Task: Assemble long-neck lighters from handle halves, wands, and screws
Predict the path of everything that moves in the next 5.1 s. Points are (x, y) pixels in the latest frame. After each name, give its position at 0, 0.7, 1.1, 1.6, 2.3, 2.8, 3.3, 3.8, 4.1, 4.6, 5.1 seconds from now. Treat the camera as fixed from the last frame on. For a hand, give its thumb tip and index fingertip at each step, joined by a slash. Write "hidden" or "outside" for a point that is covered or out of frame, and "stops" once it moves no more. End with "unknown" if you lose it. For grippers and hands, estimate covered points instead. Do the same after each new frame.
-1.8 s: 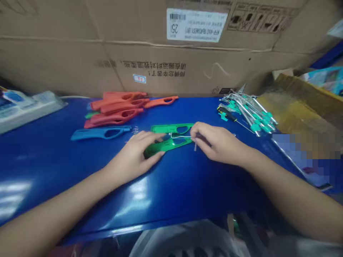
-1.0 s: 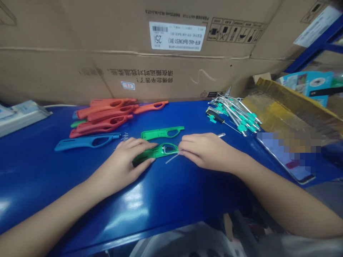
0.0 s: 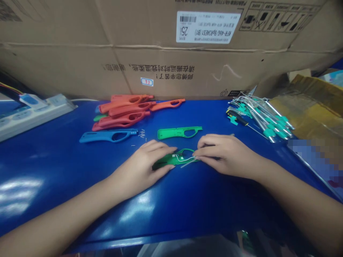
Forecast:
green lighter handle half: (175, 159) (174, 159) (176, 159) (177, 158) (179, 158) (176, 158) (176, 160) (176, 163) (178, 166) (180, 167) (182, 167)
metal lighter wand with wires: (206, 148) (207, 150) (211, 145) (213, 146) (212, 145) (209, 145) (213, 155) (210, 156) (214, 155) (216, 157) (217, 156)
left hand: (174, 165)/(180, 149) (174, 164)/(180, 156) (173, 164)/(179, 156) (173, 163)/(179, 156) (175, 163)/(177, 153) (174, 162)/(174, 153) (172, 165)/(175, 155) (178, 168)/(180, 157) (181, 174)/(184, 160) (178, 175)/(189, 162) (178, 175)/(187, 164)
right hand: (199, 156)/(195, 159) (201, 161)/(192, 153) (213, 145)/(205, 145) (211, 149)/(211, 151) (211, 150)/(211, 149) (210, 149)/(210, 148) (210, 157)/(211, 160) (197, 159)/(195, 157) (189, 161)/(189, 162) (191, 160)/(196, 164) (190, 160)/(194, 163)

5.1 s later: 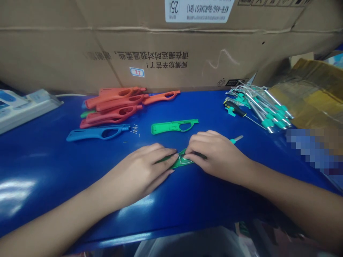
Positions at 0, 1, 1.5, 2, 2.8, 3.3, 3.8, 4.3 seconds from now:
green lighter handle half: (177, 162) (171, 161) (173, 162) (173, 159) (176, 158) (175, 156) stops
left hand: (172, 171)/(182, 159) (169, 166)/(177, 153) (170, 167)/(182, 157) (169, 165)/(180, 155) (168, 166)/(181, 154) (166, 164)/(179, 150) (163, 163)/(178, 154) (162, 164)/(175, 158)
right hand: (185, 155)/(190, 158) (186, 156)/(190, 157) (186, 155)/(192, 159) (186, 154)/(192, 154) (190, 168)/(182, 156) (204, 157)/(199, 155) (197, 156)/(193, 153) (202, 151)/(200, 151)

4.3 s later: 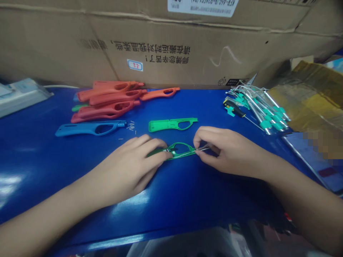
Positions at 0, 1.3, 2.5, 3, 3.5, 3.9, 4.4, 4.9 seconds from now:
metal lighter wand with wires: (207, 148) (207, 148) (206, 148) (207, 146) (207, 146) (215, 149) stops
right hand: (201, 150)/(199, 151) (214, 151)/(205, 155) (189, 155)/(188, 156) (188, 154)/(188, 156) (189, 158)/(188, 158) (240, 101)/(233, 91) (229, 114)/(225, 115) (230, 111)/(228, 108)

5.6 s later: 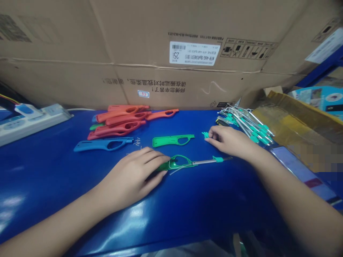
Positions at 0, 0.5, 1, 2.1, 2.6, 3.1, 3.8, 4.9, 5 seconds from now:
green lighter handle half: (169, 164) (169, 169) (169, 173) (167, 175) (169, 171) (171, 171) (170, 170) (167, 164) (167, 164)
teal plastic trigger: (206, 135) (182, 163) (181, 168) (179, 170) (179, 172) (178, 172) (177, 169) (177, 163) (177, 163)
left hand: (164, 172)/(172, 162) (168, 175)/(174, 163) (169, 178)/(177, 167) (169, 180)/(176, 170) (165, 182)/(183, 169) (157, 188)/(181, 172) (155, 184)/(177, 176) (163, 175)/(174, 170) (164, 174)/(175, 170)
right hand: (207, 138)/(213, 140) (193, 164)/(191, 167) (195, 167)/(194, 173) (195, 172)/(193, 178) (194, 175)/(191, 178) (196, 175)/(191, 175) (192, 173)/(193, 175) (194, 170)/(188, 170) (193, 170)/(187, 170)

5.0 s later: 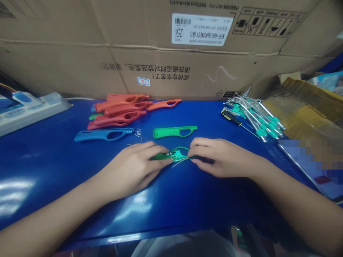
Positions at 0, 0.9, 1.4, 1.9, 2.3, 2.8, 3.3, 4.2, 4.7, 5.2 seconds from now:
green lighter handle half: (168, 156) (173, 158) (171, 161) (174, 160) (172, 159) (175, 159) (177, 159) stops
metal lighter wand with wires: (208, 154) (218, 151) (218, 151) (215, 151) stops
clear lighter fuel tank: hidden hidden (181, 143) (165, 154) (159, 148) (165, 155) (164, 158) (166, 160) stops
left hand: (164, 166)/(175, 162) (163, 167)/(182, 164) (165, 152)/(168, 134) (168, 159)/(169, 159) (164, 148)/(162, 153) (171, 158)/(172, 156) (173, 160)/(174, 157) (172, 162)/(177, 157) stops
right hand: (194, 162)/(188, 162) (235, 114)/(236, 115) (192, 144)/(189, 142) (188, 165)/(182, 157) (189, 165)/(186, 168) (188, 158)/(188, 161) (188, 157)/(176, 155) (184, 158)/(183, 161) stops

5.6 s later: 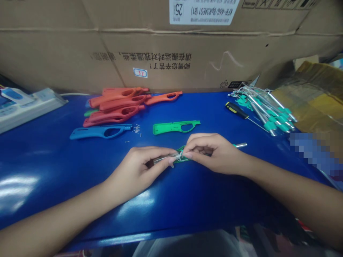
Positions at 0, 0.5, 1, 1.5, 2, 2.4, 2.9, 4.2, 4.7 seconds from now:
left hand: (175, 160)/(178, 155) (176, 159)/(182, 156) (175, 157)/(179, 152) (175, 156)/(179, 156) (175, 156)/(180, 157) (175, 157)/(179, 158) (176, 157)/(181, 157) (166, 164)/(170, 160) (164, 161)/(169, 161)
right hand: (185, 155)/(185, 159) (184, 154)/(185, 159) (184, 153)/(185, 156) (184, 151)/(185, 153) (184, 152)/(186, 154) (184, 153)/(184, 155) (184, 152)/(185, 155) (191, 147)/(184, 147) (190, 161)/(178, 156)

